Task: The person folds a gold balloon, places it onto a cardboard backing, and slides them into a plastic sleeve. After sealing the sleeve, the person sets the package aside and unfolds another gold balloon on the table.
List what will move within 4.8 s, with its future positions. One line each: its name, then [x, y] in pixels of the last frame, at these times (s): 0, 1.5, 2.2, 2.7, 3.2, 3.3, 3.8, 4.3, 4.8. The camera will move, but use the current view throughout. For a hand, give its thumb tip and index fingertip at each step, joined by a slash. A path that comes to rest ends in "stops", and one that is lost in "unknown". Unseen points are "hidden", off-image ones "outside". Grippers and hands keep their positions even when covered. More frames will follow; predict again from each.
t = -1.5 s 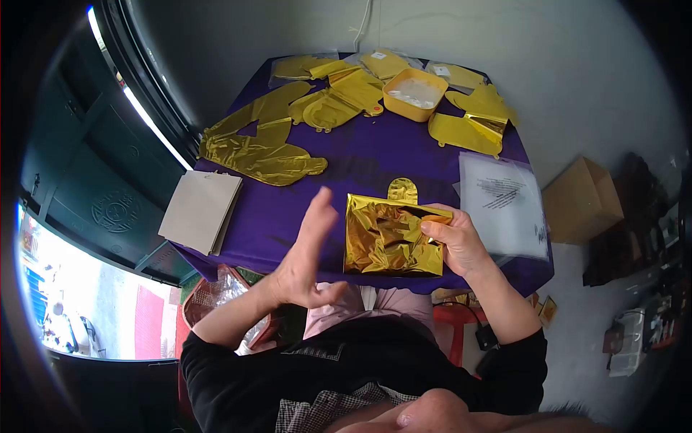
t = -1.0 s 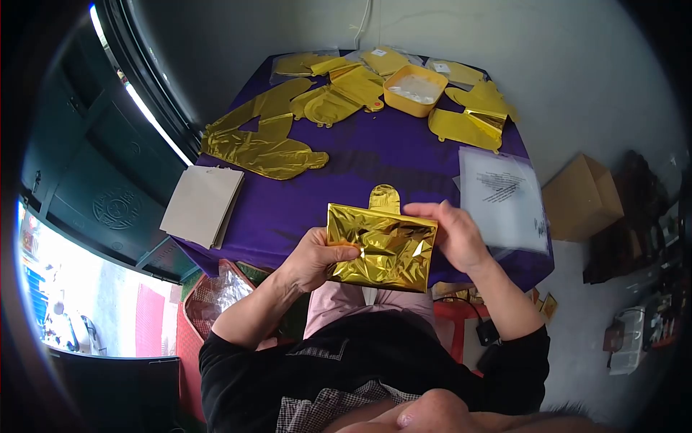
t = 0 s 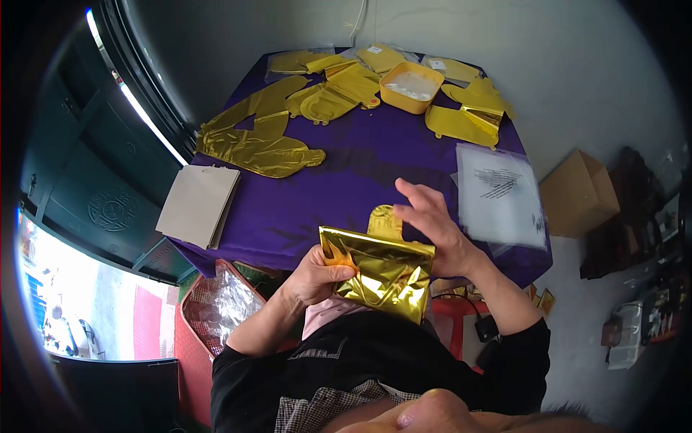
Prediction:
folded gold foil balloon: [378, 272] [381, 248] [370, 275] [366, 270] [373, 260] [374, 259] [396, 256] [438, 243] [456, 241]
left hand: [351, 270]/[360, 251] [324, 245]/[339, 244] [366, 238]/[368, 231] [366, 229]/[364, 227] [363, 224]/[362, 208] [365, 223]/[365, 208] [263, 212]/[239, 189] [205, 243]/[204, 228] [216, 229]/[205, 232]
right hand: [399, 257]/[394, 208] [393, 227]/[385, 223] [373, 258]/[369, 250] [368, 252]/[368, 248] [365, 239]/[359, 233] [366, 237]/[363, 232] [414, 236]/[409, 230] [464, 228]/[457, 220] [485, 232]/[477, 223]

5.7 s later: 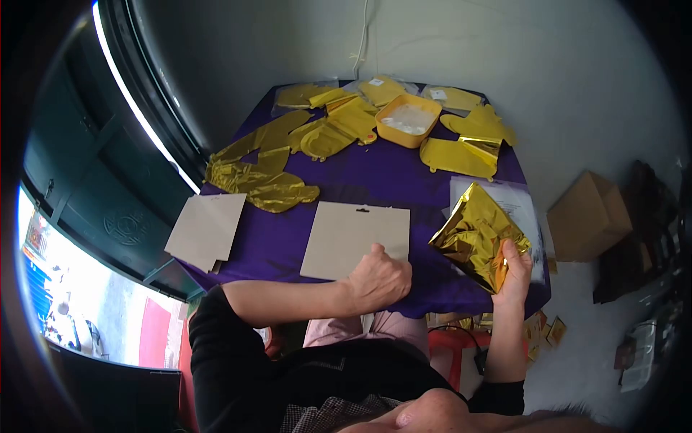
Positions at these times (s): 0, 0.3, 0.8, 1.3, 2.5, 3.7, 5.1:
folded gold foil balloon: [479, 237] [474, 237] [471, 247] [471, 245] [467, 246] [371, 230] [366, 248]
small white packet: hidden hidden hidden [384, 110] [399, 99] hidden hidden
left hand: [401, 279]/[388, 276] [405, 241]/[384, 235] [380, 112]/[387, 113] [383, 107]/[381, 106] [400, 96]/[400, 97] [304, 209]/[309, 205] [370, 268]/[372, 227]
right hand: [508, 239]/[503, 228] [503, 240]/[498, 229] [498, 244]/[493, 234] [498, 243]/[493, 234] [494, 247]/[489, 238] [385, 220]/[382, 216] [372, 274]/[380, 229]

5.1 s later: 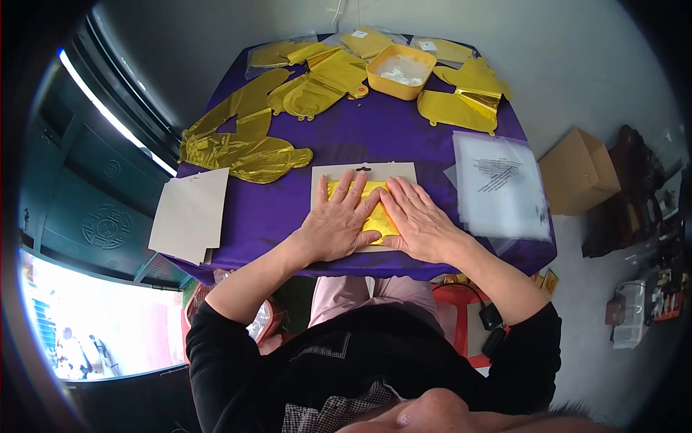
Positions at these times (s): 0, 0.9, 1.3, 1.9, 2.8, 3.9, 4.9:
folded gold foil balloon: [371, 212] [359, 212] [365, 212] [367, 211] [367, 211] [367, 211] [393, 264]
cardboard backing card: [364, 206] [364, 206] [364, 206] [364, 206] [364, 206] [364, 206] [390, 258]
left hand: [379, 235]/[377, 189] [323, 251]/[329, 213] [355, 223]/[360, 192] [388, 251]/[390, 184] [389, 248]/[399, 197] [389, 248]/[396, 200] [412, 316]/[426, 261]
right hand: [382, 241]/[386, 191] [383, 242]/[385, 193] [383, 241]/[385, 194] [436, 218]/[426, 204] [439, 224]/[415, 224] [414, 313]/[413, 297] [409, 298]/[397, 273]

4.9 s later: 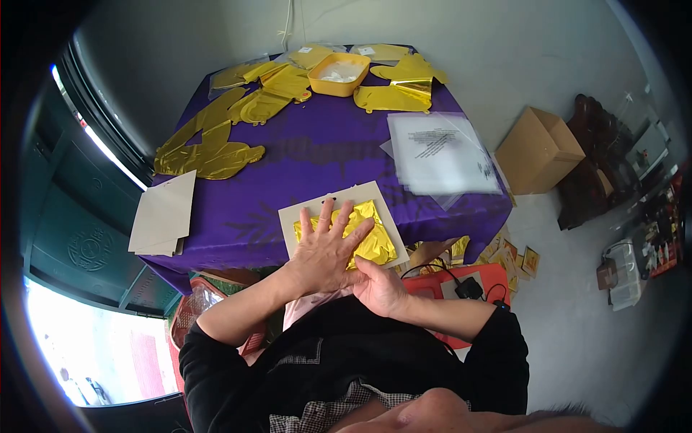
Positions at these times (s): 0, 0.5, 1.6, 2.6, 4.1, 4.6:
folded gold foil balloon: [346, 236] [370, 238] [544, 177] [410, 227] [385, 244] [381, 243]
cardboard backing card: [343, 232] [364, 233] [541, 165] [403, 226] [379, 242] [372, 240]
clear plastic sleeve: [441, 153] [441, 153] [441, 154] [300, 198] stops
left hand: [368, 277]/[370, 220] [382, 252]/[371, 185] [438, 159]/[445, 140] [318, 219]/[303, 215] [322, 217]/[313, 219] [336, 232]/[326, 228]
right hand: [360, 257]/[346, 238] [386, 256]/[368, 255] [545, 201]/[542, 184] [432, 228]/[415, 209] [404, 246]/[389, 229] [395, 249]/[378, 229]

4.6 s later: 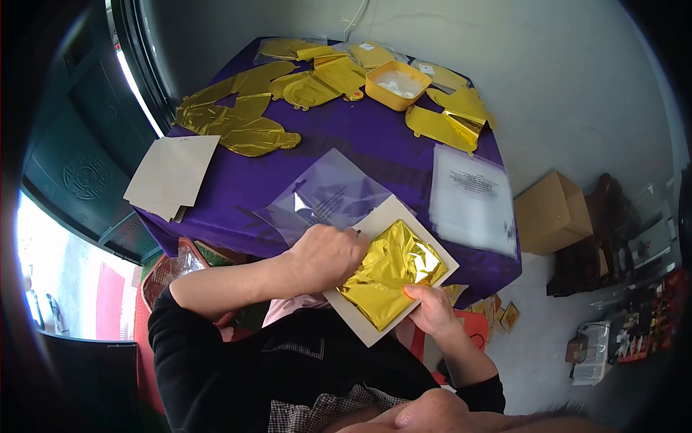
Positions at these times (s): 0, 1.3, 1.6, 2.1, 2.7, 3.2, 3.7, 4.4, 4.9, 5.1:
folded gold foil balloon: [391, 274] [386, 261] [386, 260] [380, 267] [370, 261] [365, 251] [360, 230] [347, 192] stops
cardboard backing card: [384, 268] [382, 256] [377, 254] [372, 257] [365, 254] [359, 245] [352, 230] [339, 195] [334, 200] [339, 196]
clear plastic sleeve: [328, 206] [356, 194] [360, 202] [365, 219] [355, 224] [353, 221] [351, 209] [339, 184] [331, 189] [335, 185]
left hand: [357, 257]/[348, 249] [353, 241]/[346, 235] [335, 257]/[329, 250] [307, 229]/[322, 237] [330, 266]/[341, 262] [335, 282]/[340, 269] [318, 250]/[322, 240] [313, 216]/[320, 209] [344, 252]/[341, 205] [338, 246]/[340, 203]
right hand: [408, 288]/[395, 262] [397, 278]/[380, 270] [396, 278]/[379, 265] [394, 283]/[378, 262] [385, 279]/[359, 279] [378, 275]/[358, 280] [405, 258]/[392, 254] [391, 217]/[381, 219] [383, 216]/[378, 222] [399, 206]/[379, 220]

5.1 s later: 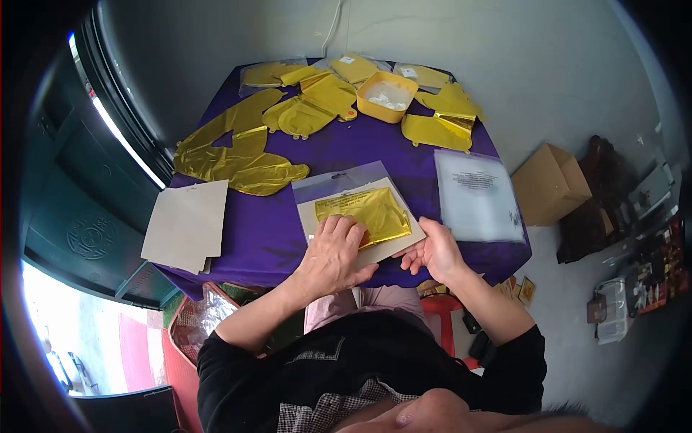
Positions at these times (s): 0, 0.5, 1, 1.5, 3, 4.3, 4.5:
left hand: [369, 267]/[364, 229] [367, 260]/[361, 225] [369, 262]/[363, 228] [368, 254]/[363, 227] [374, 243]/[372, 230] [381, 247]/[372, 228] [387, 246]/[370, 223]
right hand: [416, 221]/[399, 236] [400, 231]/[389, 236] [403, 223]/[390, 231] [407, 215]/[397, 219] [405, 256]/[402, 241] [405, 274]/[409, 256] [406, 273]/[410, 257]

